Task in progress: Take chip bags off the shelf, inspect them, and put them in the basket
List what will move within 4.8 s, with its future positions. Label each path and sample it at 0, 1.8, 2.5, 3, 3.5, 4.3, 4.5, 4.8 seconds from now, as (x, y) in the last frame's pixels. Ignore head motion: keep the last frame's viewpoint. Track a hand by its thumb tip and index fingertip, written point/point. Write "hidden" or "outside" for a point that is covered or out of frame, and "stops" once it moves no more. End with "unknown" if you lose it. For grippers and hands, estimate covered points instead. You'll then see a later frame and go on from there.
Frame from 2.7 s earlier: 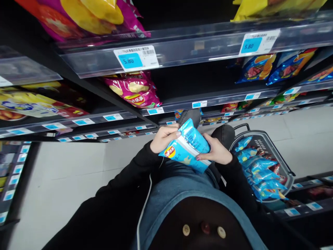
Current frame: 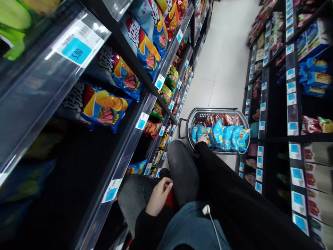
light blue Lay's chip bag: hidden hidden hidden (58, 235) (156, 213) (154, 167) (161, 173) (157, 182)
left hand: (172, 184)/(173, 184) (133, 193)/(133, 189) unknown
right hand: (198, 138)/(204, 132) (208, 142)/(212, 132) (196, 173)/(194, 165) (194, 181)/(194, 172) (194, 211)/(178, 203) (167, 159)/(169, 145) (171, 164)/(169, 151) (157, 175)/(155, 166)

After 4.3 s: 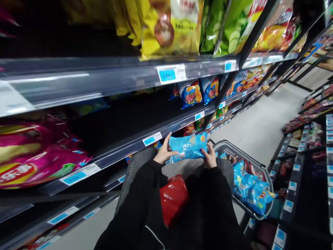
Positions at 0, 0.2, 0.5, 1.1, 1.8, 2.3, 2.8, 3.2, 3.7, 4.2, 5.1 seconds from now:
light blue Lay's chip bag: (187, 147) (190, 155) (181, 160) (177, 155) (180, 156) (182, 154) (181, 163) (182, 155) (183, 147) (188, 148) (183, 160)
left hand: (178, 151)/(172, 134) (174, 149)/(178, 146) (184, 150)/(184, 148) (179, 145)/(179, 150) (181, 146)/(184, 147) (183, 149)/(187, 148) (180, 157)/(181, 156) (180, 152)/(182, 156) (171, 143)/(172, 145) (176, 152)/(173, 145) (185, 154)/(186, 154)
right hand: (202, 148)/(204, 142) (203, 154)/(203, 145) (186, 153)/(186, 148) (183, 147)/(185, 143) (183, 148)/(187, 144) (188, 150)/(187, 150) (183, 154)/(185, 157) (185, 148)/(188, 153) (201, 146)/(201, 150) unknown

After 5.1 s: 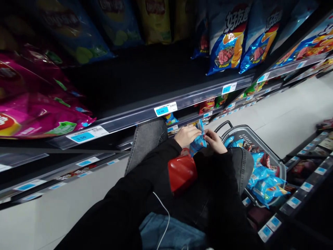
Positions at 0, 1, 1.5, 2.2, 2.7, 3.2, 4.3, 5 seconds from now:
light blue Lay's chip bag: (197, 140) (199, 139) (198, 139) (199, 137) (204, 137) (204, 140) (205, 136) (208, 134)
left hand: (201, 133)/(201, 133) (199, 131)/(198, 131) (200, 131)/(197, 132) (202, 132)/(202, 133) (202, 138)/(204, 132) (202, 137)/(203, 135) (198, 130)/(197, 131) (195, 130)/(197, 128)
right hand: (203, 135)/(204, 136) (206, 134)/(204, 136) (203, 132)/(202, 134) (209, 130)/(210, 133) (219, 128)/(220, 134) (218, 129)/(219, 135) (227, 128)/(228, 135) (232, 129)/(232, 134)

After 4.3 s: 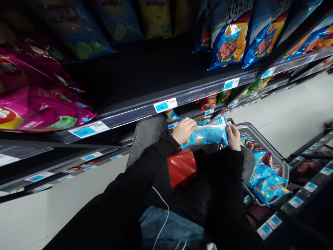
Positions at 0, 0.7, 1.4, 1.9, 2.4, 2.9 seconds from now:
light blue Lay's chip bag: (205, 133) (208, 131) (215, 127) (206, 130) (198, 134) (201, 133)
left hand: (198, 127)/(197, 128) (195, 126)/(197, 125) (196, 124)/(194, 115) (203, 134)/(198, 123) (205, 140)/(202, 129) (203, 134)/(200, 134)
right hand: (228, 126)/(228, 132) (233, 126)/(233, 132) (238, 125)/(236, 132) (223, 127)/(225, 125) (201, 133)/(199, 133) (207, 130)/(207, 133)

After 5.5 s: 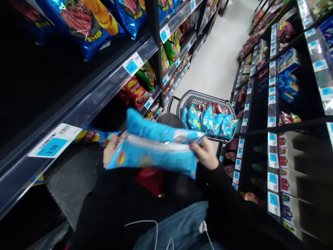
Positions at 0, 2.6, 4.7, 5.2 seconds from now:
light blue Lay's chip bag: (156, 146) (197, 118) hidden (195, 117)
light blue Lay's chip bag: hidden hidden outside (140, 128)
right hand: (192, 143)/(188, 137) (193, 117)/(202, 108) (147, 145)/(147, 142) (147, 129)/(141, 123)

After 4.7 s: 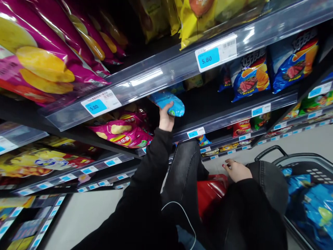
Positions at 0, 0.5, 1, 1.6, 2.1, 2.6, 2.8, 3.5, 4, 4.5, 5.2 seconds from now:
light blue Lay's chip bag: (168, 103) (232, 151) (230, 151) (229, 156) (230, 161) (225, 160) (225, 157) (226, 159) (228, 161) (229, 162) (227, 159)
left hand: (175, 105)/(177, 102) (228, 158)/(239, 151) (232, 147)/(230, 139) (229, 145)/(230, 145) (232, 147)/(234, 148) (231, 143)/(233, 145) (230, 142)/(232, 146) (232, 146)/(235, 148) (234, 149)/(236, 149) (235, 148)/(237, 149) (227, 146)/(228, 148)
right hand: (225, 165)/(225, 163) (241, 157)/(235, 147) (235, 155)/(241, 148) (240, 144)/(241, 147) (248, 145)/(248, 152) (232, 148)/(239, 147) (233, 147)/(237, 144) (232, 147)/(236, 146) (238, 150)/(238, 147) (241, 149)/(239, 150) (233, 150)/(233, 151)

